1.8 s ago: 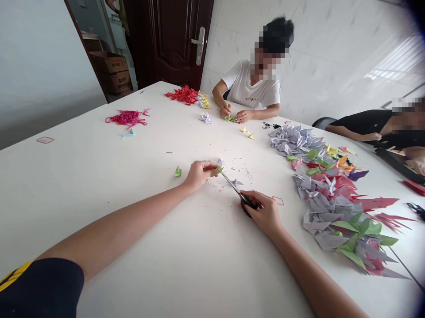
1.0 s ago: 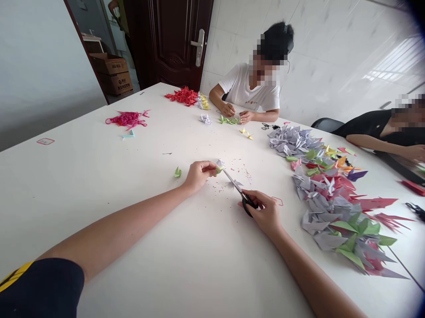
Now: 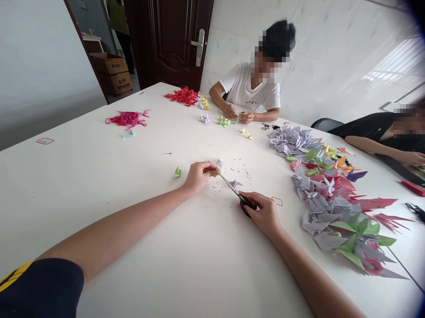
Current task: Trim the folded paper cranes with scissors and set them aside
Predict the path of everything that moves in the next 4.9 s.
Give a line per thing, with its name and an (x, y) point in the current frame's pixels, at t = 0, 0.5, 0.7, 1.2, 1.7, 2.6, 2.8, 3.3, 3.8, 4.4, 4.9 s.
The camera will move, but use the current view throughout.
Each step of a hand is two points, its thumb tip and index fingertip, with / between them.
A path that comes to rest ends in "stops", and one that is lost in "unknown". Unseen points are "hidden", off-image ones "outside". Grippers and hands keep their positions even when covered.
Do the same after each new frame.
small green paper crane: (217, 172) (219, 172) (220, 171) (219, 169) (222, 170) (225, 174) (227, 177) (230, 183) stops
left hand: (219, 172)/(219, 173) (222, 173)/(221, 172) (224, 173)/(222, 172) (222, 170)/(219, 167) (223, 173)/(220, 167) (221, 177)/(223, 167) (221, 180)/(226, 170) (227, 184)/(230, 172) stops
right hand: (246, 204)/(238, 195) (244, 202)/(239, 195) (244, 202)/(239, 195) (243, 201)/(242, 193) (244, 204)/(239, 195) (244, 205)/(238, 196) (237, 204)/(237, 196) (236, 207)/(237, 199) stops

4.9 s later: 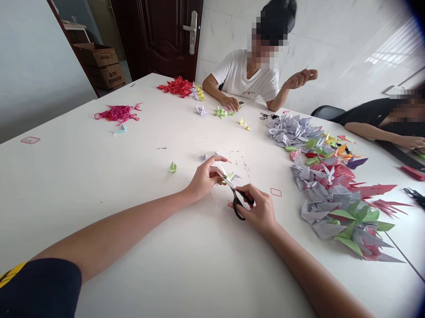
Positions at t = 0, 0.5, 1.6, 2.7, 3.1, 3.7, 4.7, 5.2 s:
black-handled scissors: (234, 192) (234, 191) (244, 183) (247, 177) (246, 180) (249, 180) (241, 187) (240, 188)
small green paper crane: (228, 178) (229, 178) (221, 164) (233, 114) hidden hidden hidden hidden
small green paper crane: (173, 168) (173, 168) (173, 168) (173, 168) (173, 168) (217, 170) (217, 166) (216, 167)
left hand: (226, 178)/(227, 163) (227, 178)/(228, 162) (218, 169)/(220, 169) (230, 123)/(227, 117) (177, 167)/(178, 156) (221, 170)/(212, 167) (221, 171)/(219, 164) (219, 171)/(220, 163)
right hand: (231, 200)/(237, 194) (231, 200)/(237, 194) (240, 192)/(245, 185) (242, 185)/(247, 182) (240, 187)/(245, 183) (243, 186)/(247, 182) (239, 195)/(240, 188) (239, 197)/(239, 188)

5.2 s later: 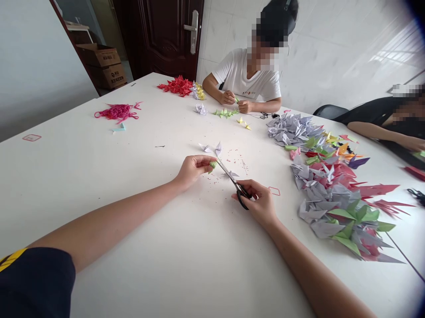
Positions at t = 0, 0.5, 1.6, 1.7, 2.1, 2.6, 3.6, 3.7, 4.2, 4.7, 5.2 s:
black-handled scissors: (236, 185) (234, 188) (234, 187) (238, 185) (235, 187) (233, 189) (229, 190) (229, 191) (229, 191) (235, 186) (232, 186)
small green paper crane: (212, 164) (212, 165) (212, 166) (212, 165) (212, 165) (213, 168) (218, 174) (218, 174) (218, 173) (213, 166) (212, 166)
left hand: (216, 169)/(217, 161) (214, 168)/(215, 158) (215, 169)/(215, 157) (215, 169)/(215, 156) (214, 168)/(214, 156) (214, 170)/(215, 158) (210, 175)/(220, 159) (211, 175)/(219, 157) (209, 175)/(217, 152) (217, 171)/(217, 162) (217, 167)/(219, 166)

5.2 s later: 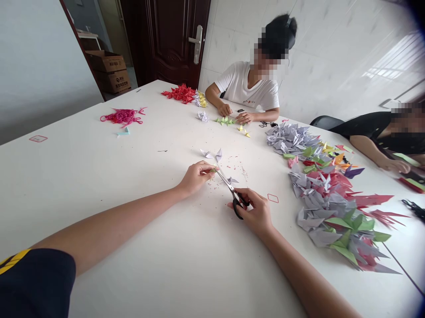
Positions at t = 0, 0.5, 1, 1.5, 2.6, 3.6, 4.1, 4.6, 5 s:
small green paper crane: (214, 171) (212, 171) (213, 169) (215, 169) (218, 171) (219, 174) stops
left hand: (218, 173)/(220, 172) (215, 165)/(214, 166) (215, 167)/(213, 163) (217, 171)/(215, 166) (218, 172)/(216, 164) (221, 175)/(219, 166) stops

